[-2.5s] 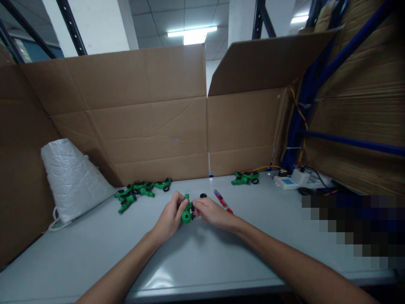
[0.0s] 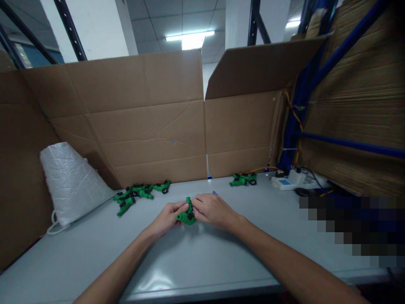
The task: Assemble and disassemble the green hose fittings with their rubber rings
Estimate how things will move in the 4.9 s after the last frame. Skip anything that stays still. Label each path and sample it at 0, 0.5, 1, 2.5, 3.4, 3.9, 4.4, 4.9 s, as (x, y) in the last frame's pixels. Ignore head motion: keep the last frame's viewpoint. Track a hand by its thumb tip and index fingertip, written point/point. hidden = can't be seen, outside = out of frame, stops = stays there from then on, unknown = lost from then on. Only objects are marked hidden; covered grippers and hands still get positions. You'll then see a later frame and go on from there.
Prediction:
left hand: (189, 205)/(194, 214) (190, 206)/(195, 204) (188, 202)/(193, 203) (188, 202)/(190, 212) (184, 198)/(192, 209) (184, 200)/(194, 203) (192, 210)/(193, 199) (193, 213)/(191, 205)
right hand: (195, 209)/(196, 210) (194, 206)/(198, 210) (193, 203)/(196, 210) (192, 210)/(194, 214) (189, 201)/(192, 211) (190, 199)/(194, 209) (189, 202)/(194, 204) (206, 192)/(206, 195)

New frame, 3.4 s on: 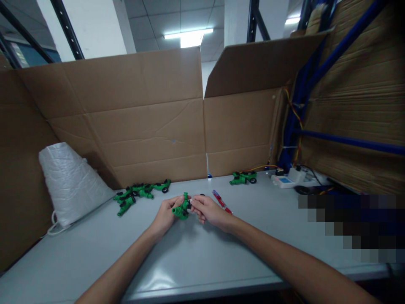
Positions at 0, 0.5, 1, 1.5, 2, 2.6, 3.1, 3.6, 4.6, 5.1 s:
green plastic fitting with black rings: (182, 208) (185, 209) (189, 212) (188, 215) stops
left hand: (184, 197)/(192, 208) (184, 199)/(195, 202) (192, 209)/(193, 198) (193, 213)/(191, 205) (192, 212)/(193, 208) (186, 208)/(194, 209) (184, 209)/(192, 208) (183, 209)/(190, 208) (191, 212)/(191, 211) (193, 213)/(188, 209)
right hand: (189, 200)/(192, 210) (190, 198)/(194, 208) (189, 201)/(194, 203) (206, 191)/(206, 194) (209, 207)/(207, 208) (206, 209)/(205, 209) (203, 208)/(203, 210) (202, 209)/(203, 211) (197, 200)/(195, 202) (193, 207)/(193, 209)

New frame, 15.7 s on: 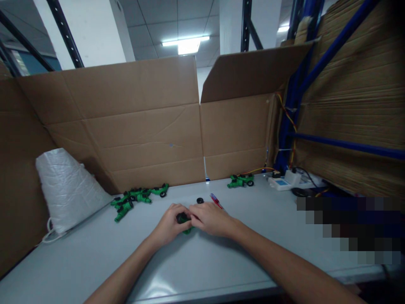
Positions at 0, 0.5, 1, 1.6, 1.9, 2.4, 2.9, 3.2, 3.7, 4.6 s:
small purple-handled screwdriver: (215, 198) (215, 198) (215, 198) (215, 198) (215, 198) (215, 198) (215, 198) (215, 198) (212, 196) (203, 184)
left hand: (192, 223)/(191, 221) (193, 223)/(191, 221) (193, 223)/(191, 221) (192, 224)/(191, 222) (190, 225)/(190, 222) (191, 225)/(190, 222) (191, 224)/(190, 222) (193, 223)/(191, 221) (189, 212)/(189, 214) (191, 216)/(191, 218)
right hand: (193, 219)/(191, 219) (193, 216)/(193, 218) (192, 217)/(192, 218) (193, 217)/(193, 219) (192, 219)/(191, 220) (192, 218)/(192, 220) (192, 218)/(192, 221) (194, 216)/(194, 218) (215, 196)/(215, 195) (205, 187)/(202, 186)

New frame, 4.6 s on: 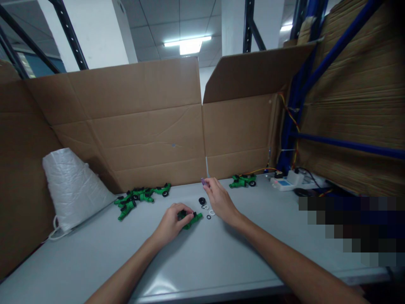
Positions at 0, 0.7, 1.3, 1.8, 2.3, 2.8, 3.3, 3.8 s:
green plastic fitting with black rings: (191, 220) (193, 223) (192, 224) (194, 224) (195, 226) stops
small purple-handled screwdriver: (205, 183) (197, 193) (195, 197) (200, 190) (198, 193) stops
left hand: (194, 215)/(193, 216) (197, 219)/(196, 221) (197, 218)/(194, 222) (197, 218)/(196, 222) (199, 221)/(197, 224) stops
right hand: (207, 186)/(204, 185) (196, 197)/(196, 194) (193, 201)/(195, 197) (196, 191)/(197, 191) (195, 194)/(197, 194) stops

